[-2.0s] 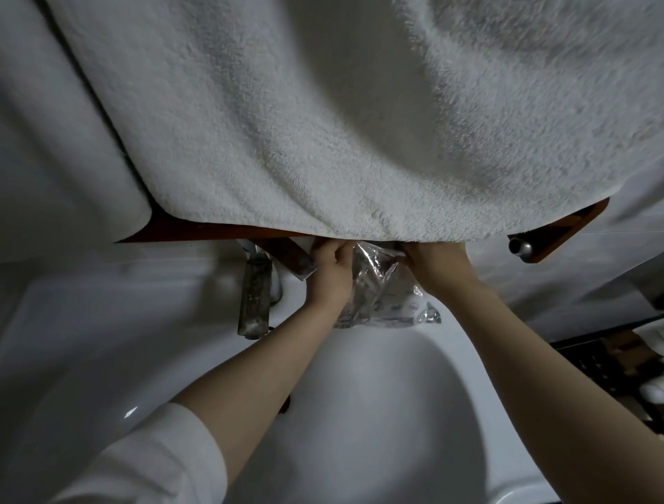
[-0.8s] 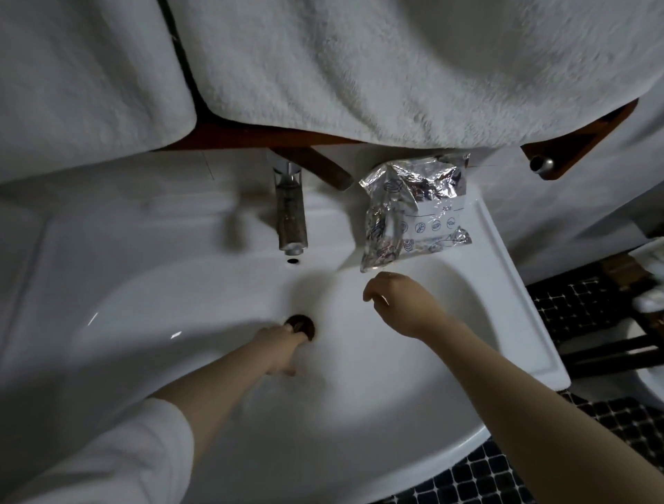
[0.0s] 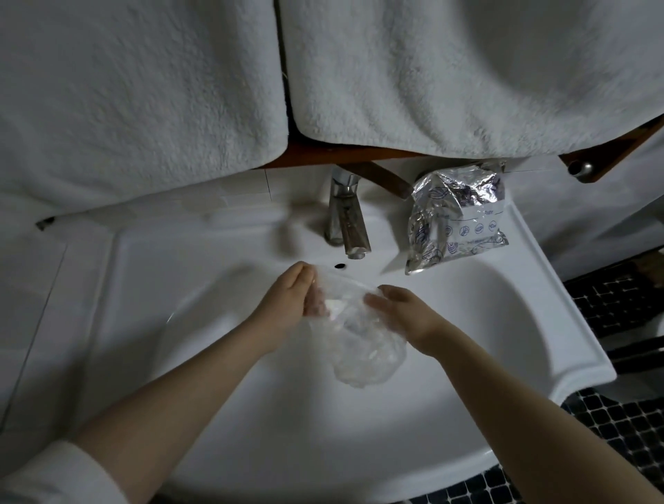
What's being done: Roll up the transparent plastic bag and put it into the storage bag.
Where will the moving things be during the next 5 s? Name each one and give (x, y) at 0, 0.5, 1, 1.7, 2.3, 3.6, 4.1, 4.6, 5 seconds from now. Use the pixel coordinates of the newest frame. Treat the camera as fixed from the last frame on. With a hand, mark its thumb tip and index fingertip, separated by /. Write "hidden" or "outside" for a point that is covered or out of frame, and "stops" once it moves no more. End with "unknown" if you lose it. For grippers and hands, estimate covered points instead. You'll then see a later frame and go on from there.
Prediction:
thin transparent plastic bag: (355, 333) (343, 354) (277, 330) (297, 298) (289, 342) (292, 291) (293, 253) (273, 270) (326, 277)
left hand: (311, 267)/(315, 286) (345, 314)/(335, 322) (272, 237)/(287, 275) (307, 229)/(334, 265) (290, 287)/(318, 287) (287, 262)/(280, 268) (199, 184)/(226, 172) (248, 219)/(263, 241) (305, 259)/(321, 278)
right hand: (359, 298)/(364, 307) (351, 307)/(338, 284) (327, 322)/(334, 323) (340, 249)/(331, 213) (344, 262)/(339, 271) (400, 196)/(363, 222) (436, 219)/(395, 208) (357, 252)/(346, 213) (335, 341)/(291, 288)

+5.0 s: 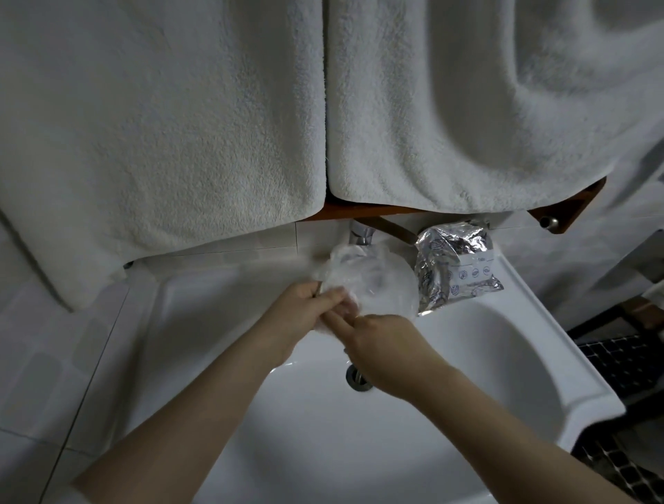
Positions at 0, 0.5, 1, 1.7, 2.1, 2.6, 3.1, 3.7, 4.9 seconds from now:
thin transparent plastic bag: (369, 283) (366, 283) (397, 300) (406, 270) (385, 283) (372, 281) (380, 316) (387, 324) (379, 329)
left hand: (342, 286)/(354, 302) (343, 281)/(363, 278) (364, 314)/(386, 318) (386, 295)/(385, 281) (365, 309)/(364, 302) (353, 304)/(360, 307) (337, 313)/(341, 314) (365, 315)/(364, 299) (345, 306)/(367, 304)
right hand: (364, 363)/(328, 312) (413, 307)/(412, 307) (419, 321)/(421, 328) (466, 287)/(426, 288) (418, 310)/(417, 308) (423, 318)/(410, 301) (453, 292)/(457, 323) (422, 317)/(419, 300) (409, 295)/(404, 293)

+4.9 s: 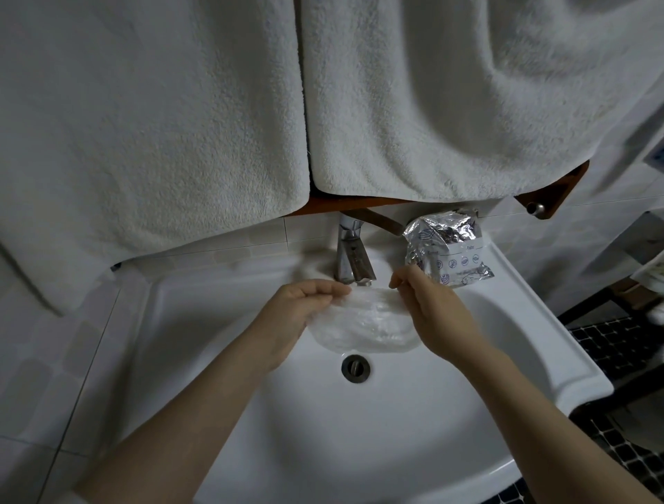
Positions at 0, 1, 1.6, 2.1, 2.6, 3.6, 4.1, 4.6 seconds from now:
thin transparent plastic bag: (365, 319) (365, 308) (367, 318) (395, 299) (414, 300) (421, 288) (416, 281) (414, 268)
left hand: (331, 298)/(352, 294) (349, 298)/(348, 298) (353, 305)/(362, 303) (384, 293)/(386, 289) (389, 291)/(386, 283) (422, 294)/(420, 281) (398, 272)/(387, 257) (373, 241)/(367, 236)
right hand: (394, 284)/(390, 282) (391, 301)/(392, 281) (378, 298)/(381, 292) (404, 293)/(406, 287) (433, 292)/(428, 289) (420, 294)/(428, 278) (430, 284)/(432, 296) (434, 280)/(444, 280)

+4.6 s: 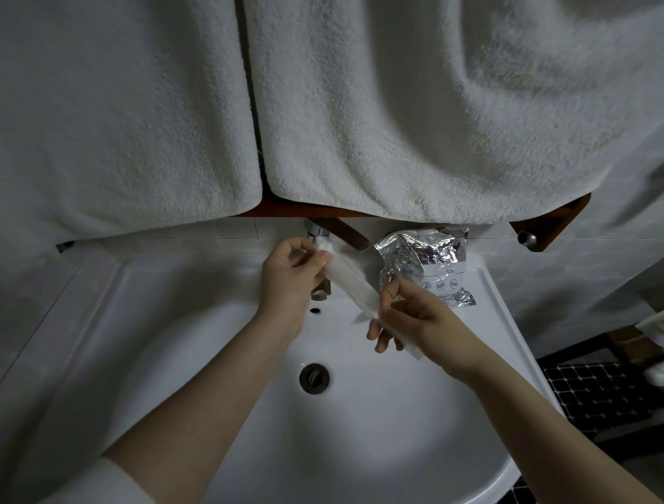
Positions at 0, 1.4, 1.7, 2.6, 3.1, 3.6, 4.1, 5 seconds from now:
thin transparent plastic bag: (359, 291) (358, 280) (359, 280) (364, 286) (413, 292) (430, 284) (422, 258) (423, 271)
shiny printed zip storage bag: (424, 267) (424, 267) (424, 267) (424, 267) (424, 267) (424, 267) (415, 276) (402, 317)
left hand: (324, 254)/(317, 249) (367, 272)/(355, 233) (358, 271)/(360, 245) (359, 277)/(375, 258) (397, 272)/(411, 270) (424, 287)/(428, 275) (391, 250)/(382, 247) (386, 277)/(398, 273)
right hand: (377, 309)/(385, 311) (369, 316)/(361, 274) (379, 284)/(369, 285) (368, 310)/(367, 280) (416, 288)/(416, 277) (430, 282)/(421, 260) (431, 256)/(424, 252) (421, 272)/(413, 271)

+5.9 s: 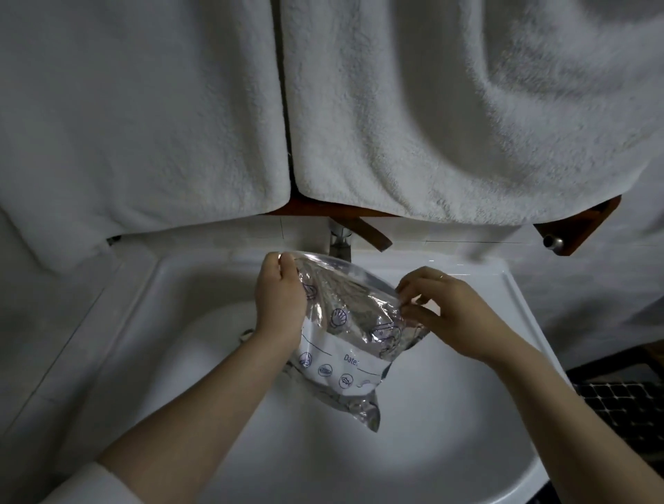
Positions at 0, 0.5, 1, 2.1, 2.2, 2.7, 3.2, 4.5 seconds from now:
shiny printed zip storage bag: (344, 333) (313, 344) (302, 351) (350, 319) (358, 325) (351, 352) (357, 316) (432, 270)
left hand: (283, 254)/(297, 269) (249, 262)/(260, 283) (255, 258)/(271, 278) (262, 275)/(268, 279) (269, 269)/(266, 257) (375, 260)/(382, 262) (284, 267)/(288, 265) (394, 271)/(395, 260)
right hand: (400, 309)/(396, 306) (375, 310)/(367, 312) (309, 336)/(316, 336) (410, 270)/(393, 274) (409, 263)/(389, 278) (364, 270)/(368, 285) (424, 253)/(426, 268) (490, 244)/(481, 247)

